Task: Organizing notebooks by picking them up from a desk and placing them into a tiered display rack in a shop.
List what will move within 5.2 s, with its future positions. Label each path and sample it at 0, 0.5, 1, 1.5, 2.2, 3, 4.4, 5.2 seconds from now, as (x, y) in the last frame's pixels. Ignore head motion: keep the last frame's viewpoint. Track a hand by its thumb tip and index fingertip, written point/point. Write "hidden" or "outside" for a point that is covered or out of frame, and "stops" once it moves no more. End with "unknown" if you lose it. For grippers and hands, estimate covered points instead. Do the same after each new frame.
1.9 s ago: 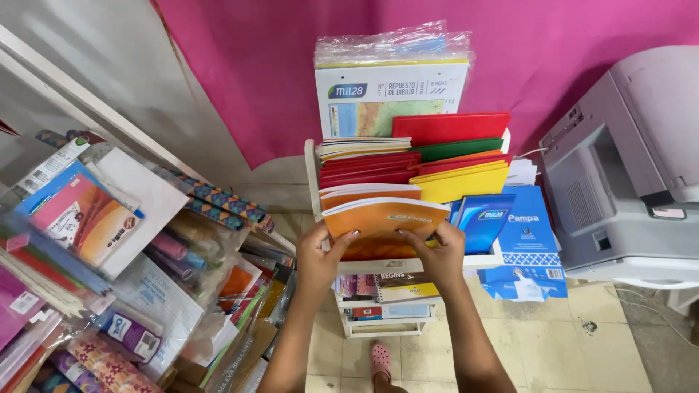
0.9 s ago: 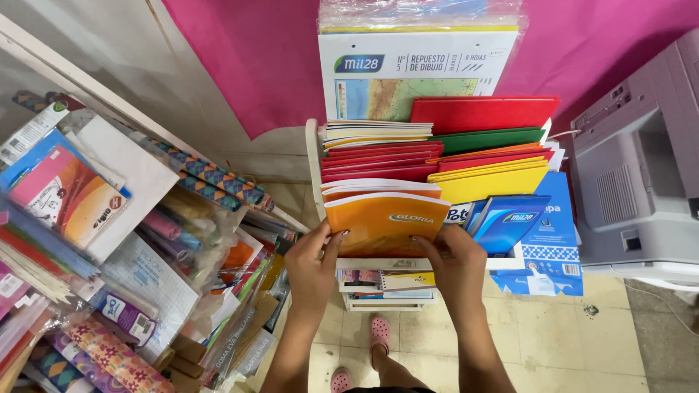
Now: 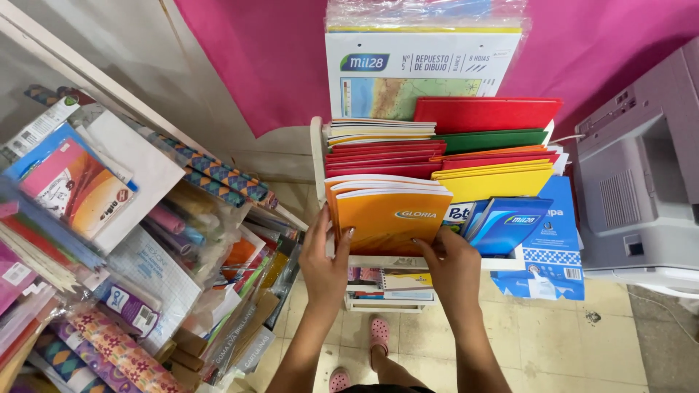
left hand: (350, 231)/(328, 208) (344, 228)/(327, 206) (344, 234)/(327, 210) (337, 274)/(339, 257) outside outside unknown
right hand: (416, 242)/(424, 242) (413, 239)/(422, 244) (424, 236)/(446, 224) (364, 252)/(369, 250) outside outside unknown

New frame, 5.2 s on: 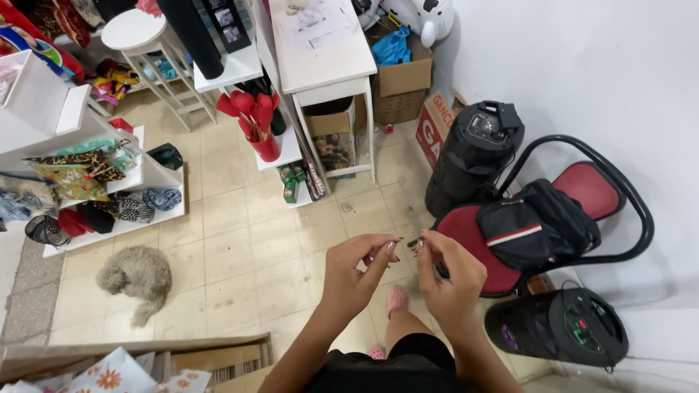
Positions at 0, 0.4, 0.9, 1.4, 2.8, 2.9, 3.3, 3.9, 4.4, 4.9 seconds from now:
left hand: (391, 247)/(401, 241) (396, 101)/(403, 100) outside/(398, 0) outside outside outside outside outside outside outside
right hand: (422, 244)/(423, 234) (419, 98)/(419, 88) (417, 1)/outside outside outside outside outside outside outside outside

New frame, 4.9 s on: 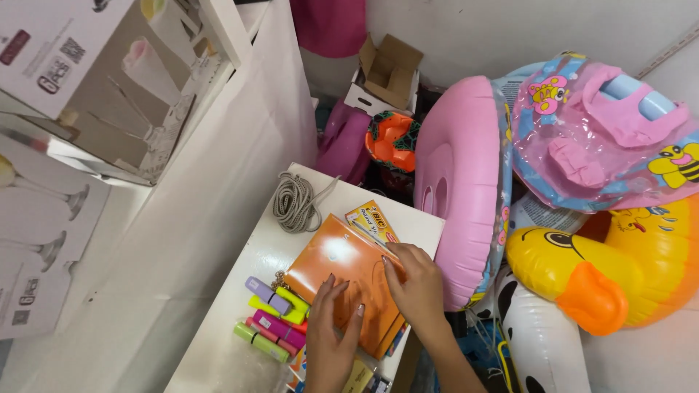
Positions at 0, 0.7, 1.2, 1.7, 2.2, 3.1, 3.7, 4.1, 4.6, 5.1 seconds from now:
orange Gloria notebook: (347, 279) (348, 279) (347, 278) (356, 288) (331, 337) outside hidden hidden hidden hidden
left hand: (359, 308)/(349, 283) (348, 290)/(339, 271) (330, 293)/(296, 278) (338, 292)/(317, 272) (271, 357)/(266, 327) unknown
right hand: (387, 260)/(387, 244) (364, 254)/(364, 237) (369, 258)/(369, 237) (379, 257)/(380, 236) (362, 318)/(353, 285) outside unknown

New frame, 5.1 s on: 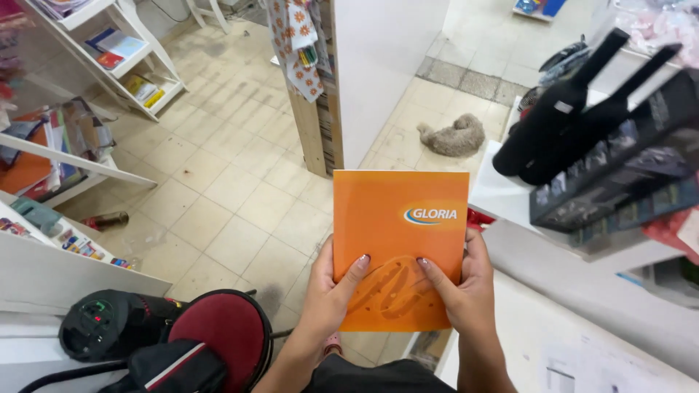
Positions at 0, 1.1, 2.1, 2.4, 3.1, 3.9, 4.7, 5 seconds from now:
orange Gloria notebook: (398, 251) (184, 134) outside outside outside outside outside outside
left hand: (365, 256)/(364, 235) (154, 142)/(162, 138) outside/(111, 6) outside outside outside outside outside
right hand: (423, 259)/(442, 234) (202, 130)/(216, 114) outside outside outside outside outside outside

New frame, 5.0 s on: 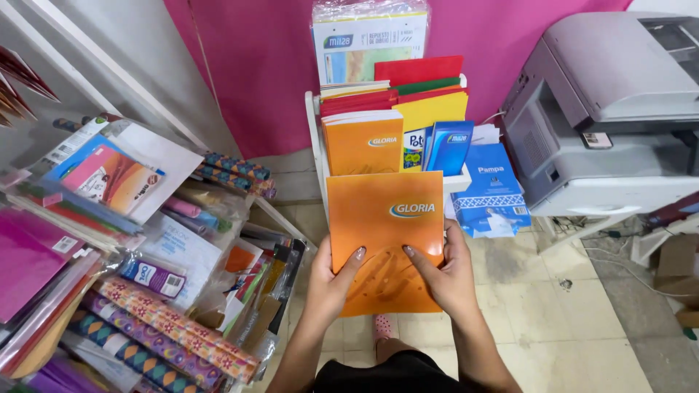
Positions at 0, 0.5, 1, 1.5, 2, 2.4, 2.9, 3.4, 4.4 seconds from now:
orange Gloria notebook: (388, 243) (381, 139) (373, 149) (370, 145) (368, 144) (368, 144) (369, 136) stops
left hand: (361, 250)/(356, 231) (364, 151)/(352, 142) (352, 154)/(344, 145) (341, 146)/(334, 138) (340, 143)/(335, 134) (339, 145)/(333, 136) (342, 128)/(335, 124) (346, 117)/(346, 113) (362, 123)/(357, 106)
right hand: (409, 247)/(423, 226) (404, 142)/(410, 123) (394, 151)/(396, 145) (393, 152)/(394, 143) (398, 151)/(397, 146) (396, 151)/(398, 150) (397, 137)/(402, 130) (392, 120)/(395, 117) (380, 131)/(380, 105)

